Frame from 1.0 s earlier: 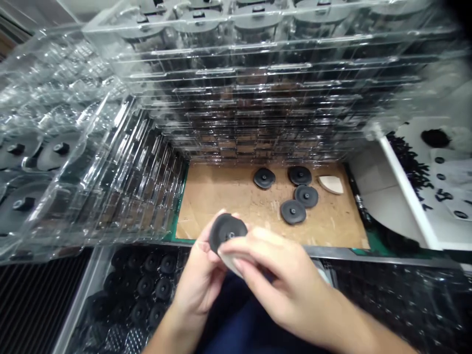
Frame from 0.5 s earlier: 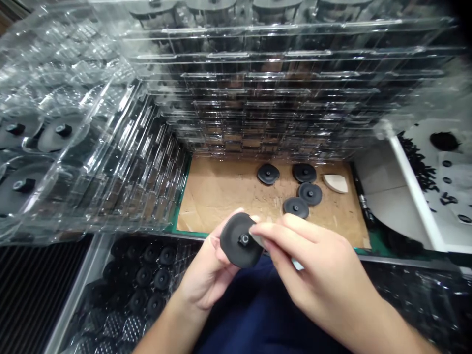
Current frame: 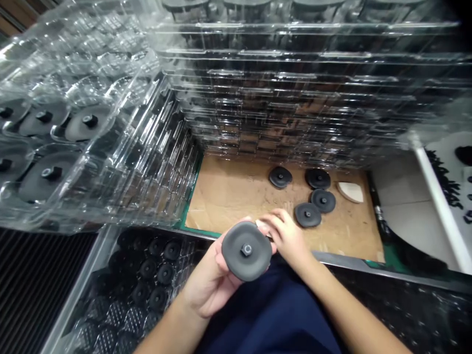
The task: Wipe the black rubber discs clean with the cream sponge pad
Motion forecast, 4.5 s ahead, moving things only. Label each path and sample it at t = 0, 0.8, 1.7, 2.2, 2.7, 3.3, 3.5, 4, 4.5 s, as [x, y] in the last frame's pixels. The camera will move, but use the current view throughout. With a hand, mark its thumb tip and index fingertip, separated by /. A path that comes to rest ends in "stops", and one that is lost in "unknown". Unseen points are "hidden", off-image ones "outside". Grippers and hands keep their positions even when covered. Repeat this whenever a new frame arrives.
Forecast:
black rubber disc: [246, 251] [244, 238] [258, 257] hidden hidden [244, 230] [236, 227] [253, 240] [253, 269]
cream wedge sponge pad: [263, 228] [247, 248] [258, 235] [264, 227] [224, 223] [275, 210] [236, 250] [276, 242] hidden
left hand: [229, 256]/[247, 220] [257, 250]/[252, 219] [257, 258]/[269, 235] unknown
right hand: [269, 223]/[261, 218] [243, 250]/[226, 242] [272, 227]/[261, 224] [272, 234]/[244, 240] [259, 222]/[236, 223] [272, 213]/[263, 197] [237, 248]/[219, 239] [288, 246]/[268, 233] [256, 242]/[231, 247]

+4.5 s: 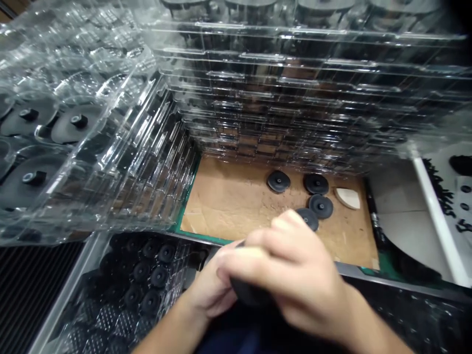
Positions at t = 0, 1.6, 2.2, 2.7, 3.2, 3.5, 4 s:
black rubber disc: [249, 283] [250, 255] [235, 233] [244, 261] [238, 282] [226, 258] [227, 241]
cream wedge sponge pad: hidden [240, 229] [215, 250] [265, 277] [257, 227] [255, 215] [259, 213]
left hand: [251, 260]/[266, 251] [236, 272]/[249, 227] [235, 254]/[234, 220] [224, 287]/[245, 230] [241, 267]/[254, 248] [200, 257]/[233, 233] [217, 259]/[220, 210]
right hand: [254, 258]/[227, 261] [258, 231]/[236, 234] [237, 266]/[217, 249] [276, 280]/[254, 269] [248, 253]/[221, 260] [260, 209]/[252, 205] [263, 226]/[257, 213]

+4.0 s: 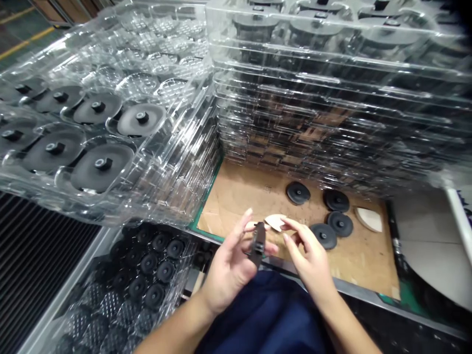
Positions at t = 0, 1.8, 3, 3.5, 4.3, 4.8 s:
black rubber disc: [257, 245] [327, 326] [167, 84] stops
left hand: [252, 262]/[251, 213] outside/[339, 257] [103, 45]/[92, 34] unknown
right hand: [285, 235]/[279, 221] outside unknown

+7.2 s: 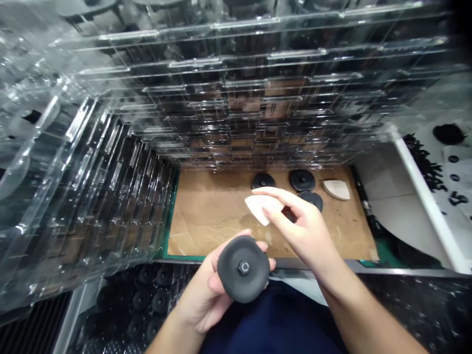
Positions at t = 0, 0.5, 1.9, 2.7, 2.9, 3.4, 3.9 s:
cream wedge sponge pad: [262, 207] [254, 225] [249, 277] [268, 265] [219, 298] [256, 241] [226, 273]
black rubber disc: [243, 268] [227, 251] [250, 290] [231, 267] [227, 262] [219, 251] [231, 245]
left hand: [228, 279]/[252, 236] [209, 260]/[231, 227] [254, 291]/[263, 243] unknown
right hand: [256, 215]/[244, 209] [252, 232]/[244, 219] [273, 265]/[246, 268] [269, 263]/[246, 262] [263, 305]/[229, 303] [259, 238]/[249, 236] [238, 270]/[216, 265]

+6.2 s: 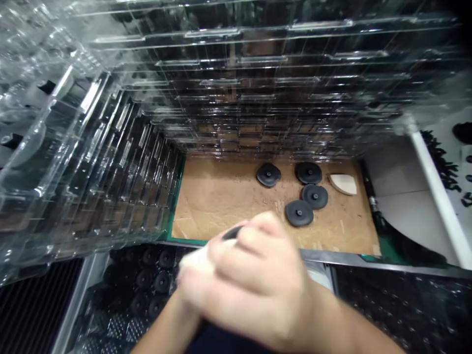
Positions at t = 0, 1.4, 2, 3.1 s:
cream wedge sponge pad: [193, 261] [255, 269] [271, 214] [206, 273]
black rubber disc: hidden [247, 246] [241, 254] [198, 318]
right hand: [225, 251]/[202, 252] [267, 272]/[249, 281] [270, 213]/[259, 204] [253, 242]/[245, 230]

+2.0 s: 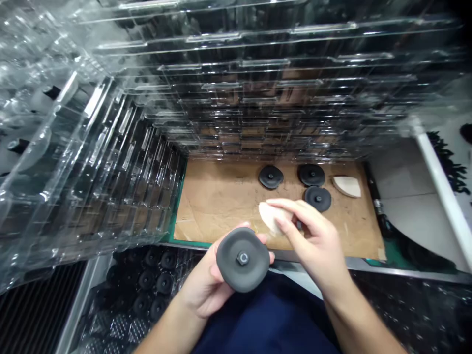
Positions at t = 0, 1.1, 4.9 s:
cream wedge sponge pad: [273, 217] [235, 232] [235, 232]
black rubber disc: [243, 259] [199, 324] hidden
left hand: [237, 268]/[250, 227] [157, 342]/[221, 272] unknown
right hand: [272, 216]/[261, 207] [255, 244]/[247, 232] unknown

